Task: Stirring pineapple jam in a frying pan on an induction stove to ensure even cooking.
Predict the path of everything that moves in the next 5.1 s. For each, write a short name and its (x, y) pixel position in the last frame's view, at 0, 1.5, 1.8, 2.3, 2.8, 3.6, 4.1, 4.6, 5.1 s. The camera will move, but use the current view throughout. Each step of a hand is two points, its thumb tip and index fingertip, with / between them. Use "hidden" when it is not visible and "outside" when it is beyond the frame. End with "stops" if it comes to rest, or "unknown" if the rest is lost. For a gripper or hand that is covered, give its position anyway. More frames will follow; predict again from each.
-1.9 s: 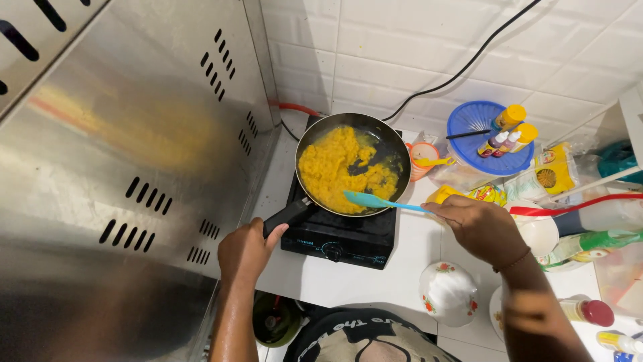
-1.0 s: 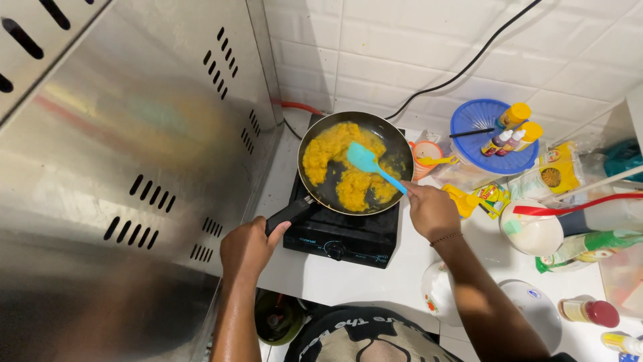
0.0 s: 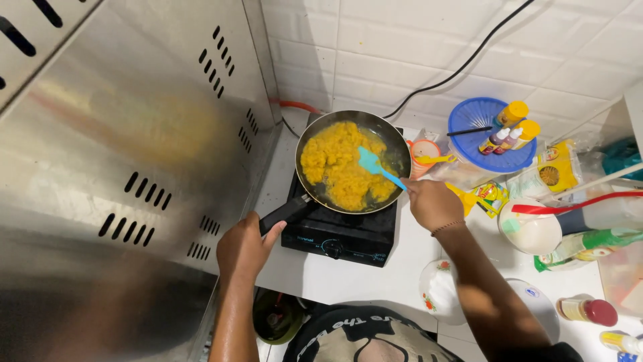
turquoise silicone spatula: (381, 170) (388, 151) (368, 120) (368, 117) (397, 171) (398, 161) (386, 191) (365, 180) (411, 156)
right hand: (415, 191)/(400, 183) (431, 167)/(419, 164) (408, 132)/(403, 119) (403, 106)/(402, 109) (415, 165)/(429, 162) (415, 168)/(427, 168) (402, 181)/(415, 182) (396, 164)/(403, 171) (419, 153)/(445, 147)

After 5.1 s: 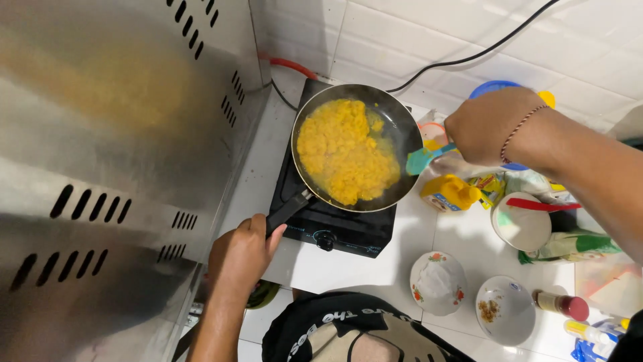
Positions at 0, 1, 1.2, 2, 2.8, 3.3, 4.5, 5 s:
turquoise silicone spatula: (431, 155) (349, 186) (339, 186) (315, 162) (401, 120) (423, 139) (360, 169) (387, 137)
right hand: (443, 155)/(472, 149) (374, 172)/(393, 175) (364, 172)/(382, 176) (342, 136)/(361, 144) (451, 125)/(449, 138) (451, 158)/(450, 158) (405, 203)/(391, 184) (434, 167)/(417, 155)

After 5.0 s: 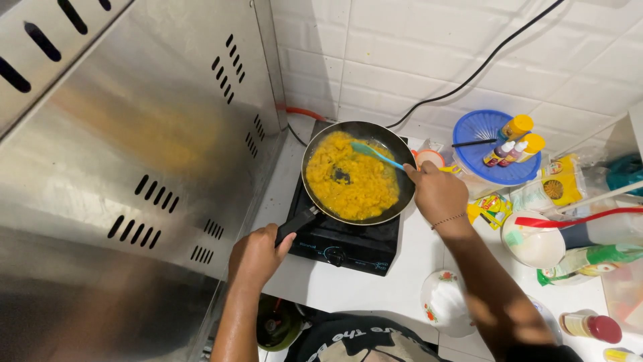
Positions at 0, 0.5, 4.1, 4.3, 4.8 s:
turquoise silicone spatula: (380, 156) (379, 149) (395, 195) (388, 184) (390, 185)
left hand: (294, 240)/(273, 245) (292, 239)/(274, 245) outside outside/(400, 320) (285, 340)/(304, 344)
right hand: (422, 177)/(408, 170) (418, 174)/(403, 166) (431, 216)/(420, 202) (420, 211)/(410, 195) (422, 207)/(413, 192)

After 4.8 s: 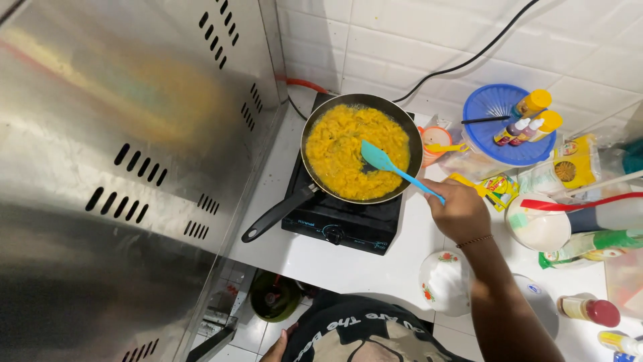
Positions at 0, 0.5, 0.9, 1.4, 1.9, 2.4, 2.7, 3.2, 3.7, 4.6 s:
turquoise silicone spatula: (396, 170) (393, 162) (421, 151) (343, 166) (361, 136) (373, 136) (380, 118) (384, 124) (378, 153) (374, 125)
left hand: (284, 321)/(303, 324) (285, 303)/(271, 331) (283, 233)/(249, 211) (285, 225)/(268, 232) stops
right hand: (429, 194)/(420, 178) (430, 190)/(420, 172) (453, 188)/(443, 167) (384, 189)/(371, 173) (397, 158)/(382, 147) (407, 149)/(394, 143) (416, 137)/(399, 129) (415, 144)/(404, 133) (419, 165)/(406, 159) (404, 152)/(391, 139)

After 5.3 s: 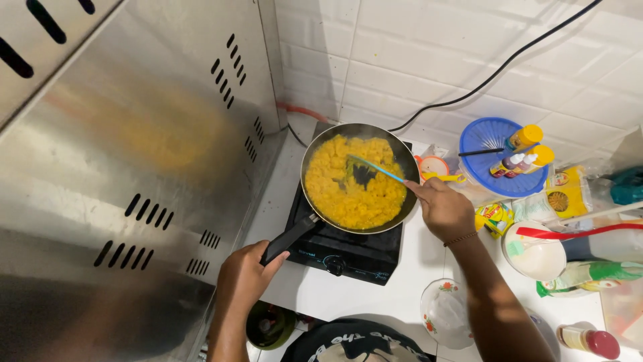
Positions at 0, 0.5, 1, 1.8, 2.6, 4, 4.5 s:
turquoise silicone spatula: (379, 169) (374, 186) (387, 159) (369, 193) (377, 199) (405, 173) (381, 201)
black frying pan with pineapple jam: (360, 178) (361, 181) (362, 180) (361, 181) (362, 186) stops
right hand: (420, 196)/(408, 183) (414, 211)/(402, 198) (421, 190)/(411, 175) (409, 223)/(398, 214) (419, 226)/(410, 219) (446, 193)/(439, 185) (411, 231)/(405, 222)

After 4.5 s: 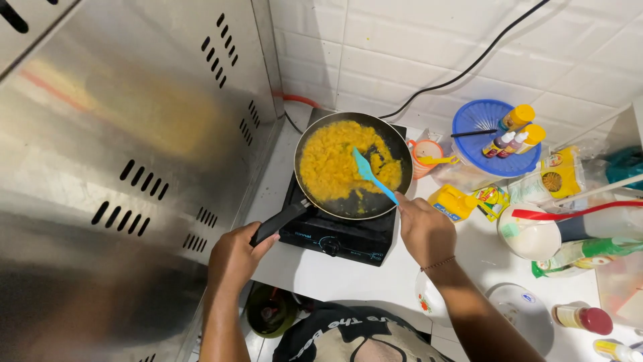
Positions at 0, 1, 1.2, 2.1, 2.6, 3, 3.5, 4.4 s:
turquoise silicone spatula: (374, 179) (383, 166) (370, 179) (379, 189) (397, 193) (398, 190) (386, 175) (388, 187)
right hand: (403, 206)/(397, 198) (408, 187)/(400, 181) (401, 198)/(392, 192) (417, 200)/(404, 197) (431, 200)/(418, 200) (432, 196)/(422, 196) (432, 190)/(419, 181) (432, 194)/(419, 186)

